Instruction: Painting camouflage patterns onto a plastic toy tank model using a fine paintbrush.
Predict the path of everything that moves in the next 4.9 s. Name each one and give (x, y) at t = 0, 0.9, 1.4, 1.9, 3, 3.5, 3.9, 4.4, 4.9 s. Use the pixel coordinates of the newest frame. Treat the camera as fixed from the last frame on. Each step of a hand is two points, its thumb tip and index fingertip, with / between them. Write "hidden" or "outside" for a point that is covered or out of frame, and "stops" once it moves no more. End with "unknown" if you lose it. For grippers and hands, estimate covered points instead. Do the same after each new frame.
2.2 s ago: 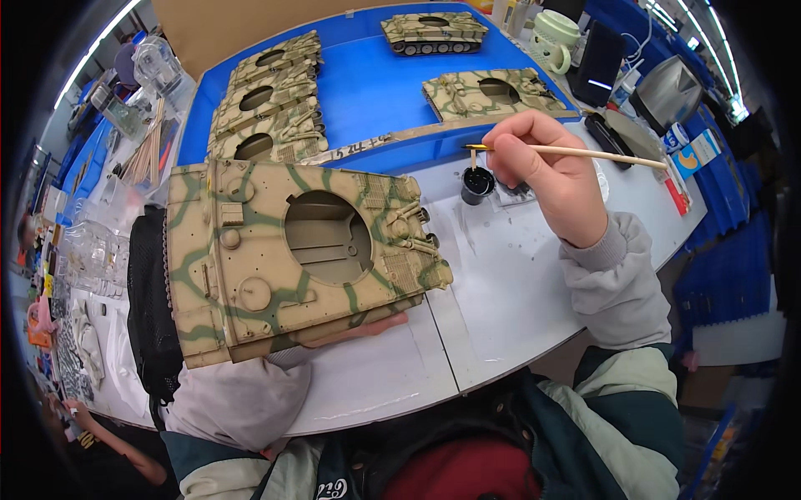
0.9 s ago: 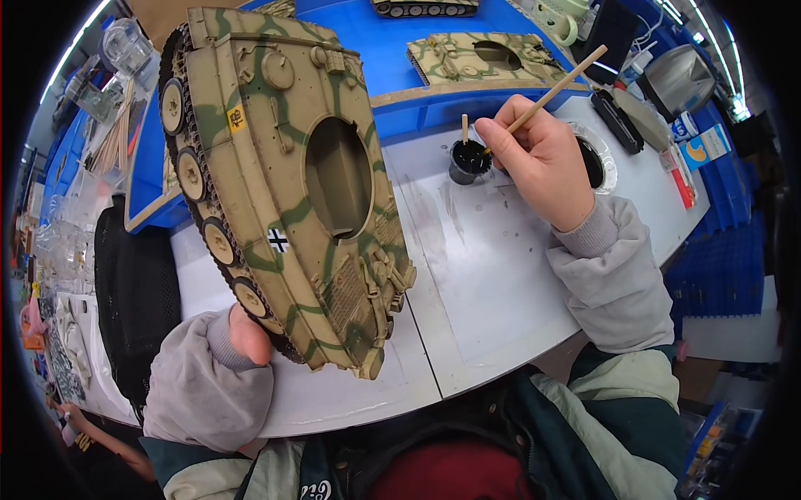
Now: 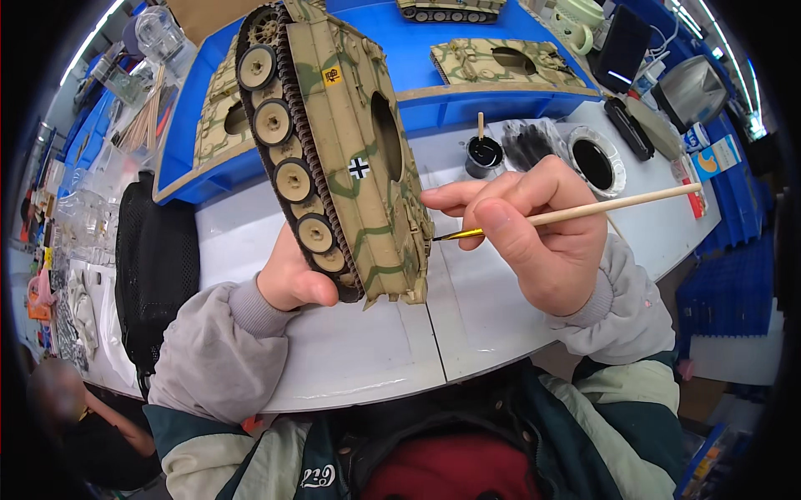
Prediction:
camouflage toy tank hull: (340, 152) (342, 157) (342, 160) hidden hidden (337, 158) (331, 157) (324, 155) (316, 168)
fine wooden-handled paintbrush: (569, 214) (563, 242) (564, 245) (562, 253) (566, 254) (565, 255) (566, 252) (569, 119) (558, 108)
right hand: (487, 211)/(502, 222) (460, 234)/(477, 234) (461, 238)/(482, 240) (452, 241)/(479, 241) (452, 245)/(482, 248) (451, 247)/(480, 249) (455, 247)/(481, 249) (508, 120)/(521, 143) (501, 120)/(515, 141)

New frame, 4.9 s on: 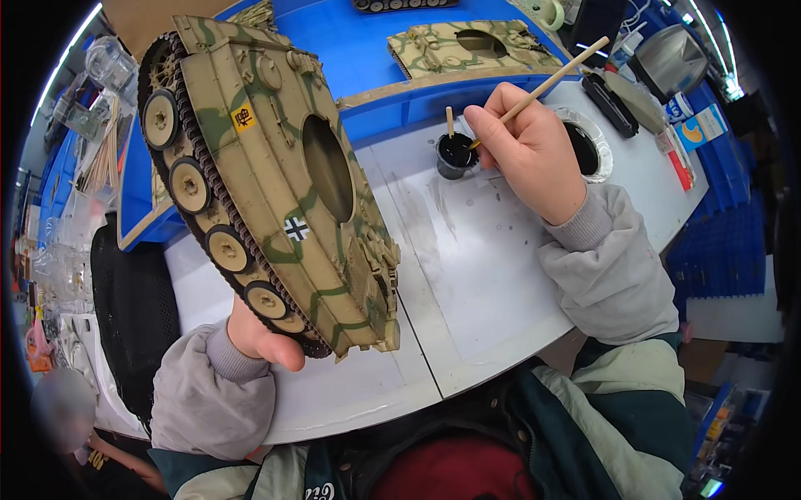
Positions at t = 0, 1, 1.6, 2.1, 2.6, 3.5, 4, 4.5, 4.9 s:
camouflage toy tank hull: (273, 194) (286, 183) (294, 183) (295, 183) (293, 183) hidden hidden hidden hidden
fine wooden-handled paintbrush: (536, 94) (549, 217) (553, 250) (553, 252) stops
left hand: (287, 364)/(298, 239) (300, 341)/(313, 206) (309, 342)/(315, 197) stops
right hand: (471, 114)/(489, 135) (463, 217)/(476, 226) (425, 262)/(452, 262) (422, 263)/(450, 263) (431, 263)/(446, 269) (434, 270)/(448, 281) stops

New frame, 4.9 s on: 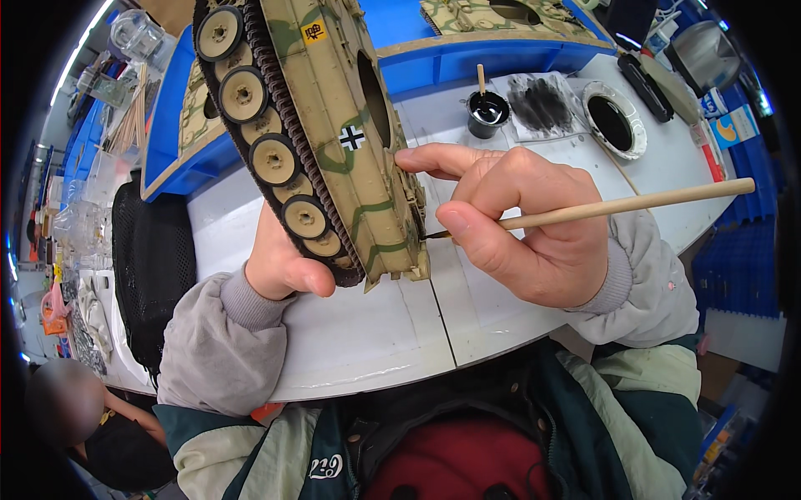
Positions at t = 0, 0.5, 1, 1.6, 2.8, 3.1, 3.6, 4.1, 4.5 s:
camouflage toy tank hull: hidden hidden (315, 128) (314, 129) (301, 138) (298, 145) (296, 146) (318, 128) (318, 129)
fine wooden-handled paintbrush: (589, 210) (587, 209) (589, 204) (585, 198) (578, 59) (566, 59) (563, 60) (595, 192) (595, 210)
right hand: (458, 211)/(474, 228) (461, 211)/(475, 223) (465, 208)/(477, 218) (466, 204)/(483, 212) (506, 67)/(529, 94) (497, 78)/(522, 101) (497, 78)/(520, 100) (489, 176)/(506, 179) (456, 202)/(491, 206)

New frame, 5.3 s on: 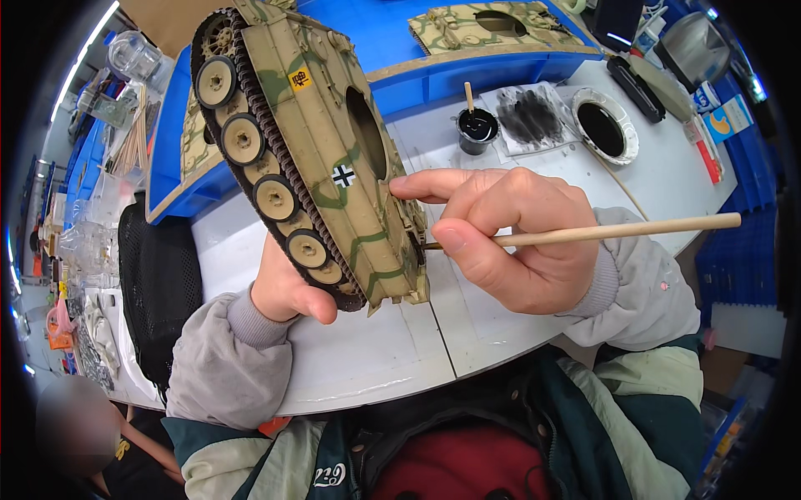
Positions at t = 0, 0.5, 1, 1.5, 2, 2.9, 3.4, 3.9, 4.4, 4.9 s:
camouflage toy tank hull: (312, 155) (312, 156) (311, 155) (311, 156) (273, 189) (319, 319) (328, 318) (318, 314) (328, 327) (327, 324)
fine wooden-handled paintbrush: (581, 234) (576, 234) (578, 237) (579, 221) (581, 125) (551, 73) (547, 74) (592, 129) (588, 215) (586, 226)
left hand: (318, 311)/(341, 185) (318, 314)/(339, 185) (315, 312)/(339, 186) (313, 312)/(338, 185) (338, 322)/(363, 250) (250, 304)/(202, 257) (290, 307)/(216, 265) (296, 278)/(210, 229) (251, 299)/(238, 215) (264, 297)/(225, 233)
right hand: (436, 235)/(475, 233) (440, 231)/(475, 228) (437, 229)/(473, 230) (440, 236)/(477, 237) (525, 107)/(526, 135) (485, 94)/(508, 115) (484, 96)/(508, 117) (512, 120)/(524, 135) (479, 223)/(496, 218) (471, 234)/(489, 232)

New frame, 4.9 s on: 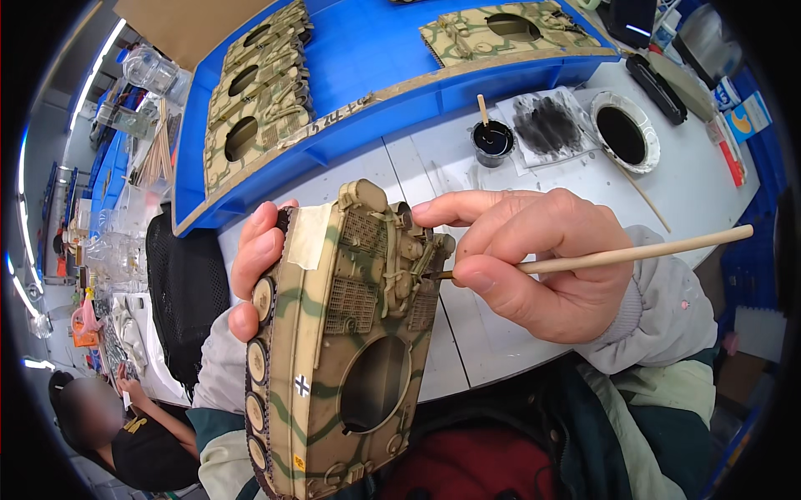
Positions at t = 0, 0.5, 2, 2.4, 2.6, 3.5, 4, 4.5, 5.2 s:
fine wooden-handled paintbrush: (591, 259) (595, 259) (592, 267) (590, 266) (592, 263) (593, 258) (599, 249) (569, 80) (566, 83)
left hand: (283, 317)/(245, 263) (251, 319)/(239, 243) (198, 317)/(237, 232) (203, 311)/(245, 232) (202, 312)/(242, 232) (210, 315)/(252, 238) (211, 320)/(245, 238) (232, 307)/(256, 231) (308, 308)/(241, 278)
right hand: (476, 265)/(492, 265) (472, 254)/(490, 258) (469, 272)/(485, 276) (468, 272)/(484, 275) (469, 271)/(492, 272) (483, 255)/(496, 254) (488, 237)/(499, 239) (499, 104)/(526, 126) (497, 107)/(527, 129)

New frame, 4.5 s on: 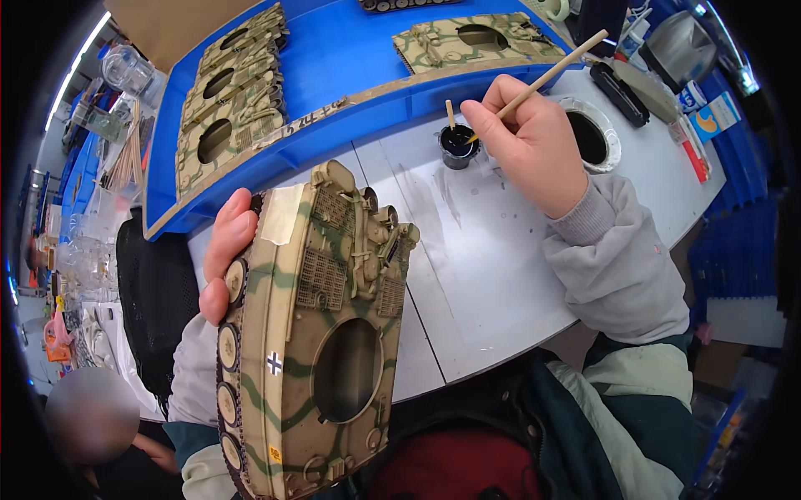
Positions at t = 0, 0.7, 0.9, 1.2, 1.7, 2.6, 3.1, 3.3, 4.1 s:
fine wooden-handled paintbrush: (536, 85) (533, 88) (579, 131) (568, 203) (576, 224) (570, 260) stops
left hand: (205, 308)/(230, 229) (283, 306)/(218, 273) (282, 306)/(218, 274) (271, 303)/(222, 262) (269, 305)/(212, 266) (279, 296)/(222, 247) (198, 289)/(236, 217) (188, 279)/(232, 216) unknown
right hand: (468, 108)/(493, 129) (466, 111)/(494, 131) (493, 121)/(503, 144) (473, 205)/(481, 210) (467, 226)/(482, 226) (457, 241)/(452, 245) (446, 238)/(469, 245) (446, 243)/(453, 247) (432, 248)/(467, 254)

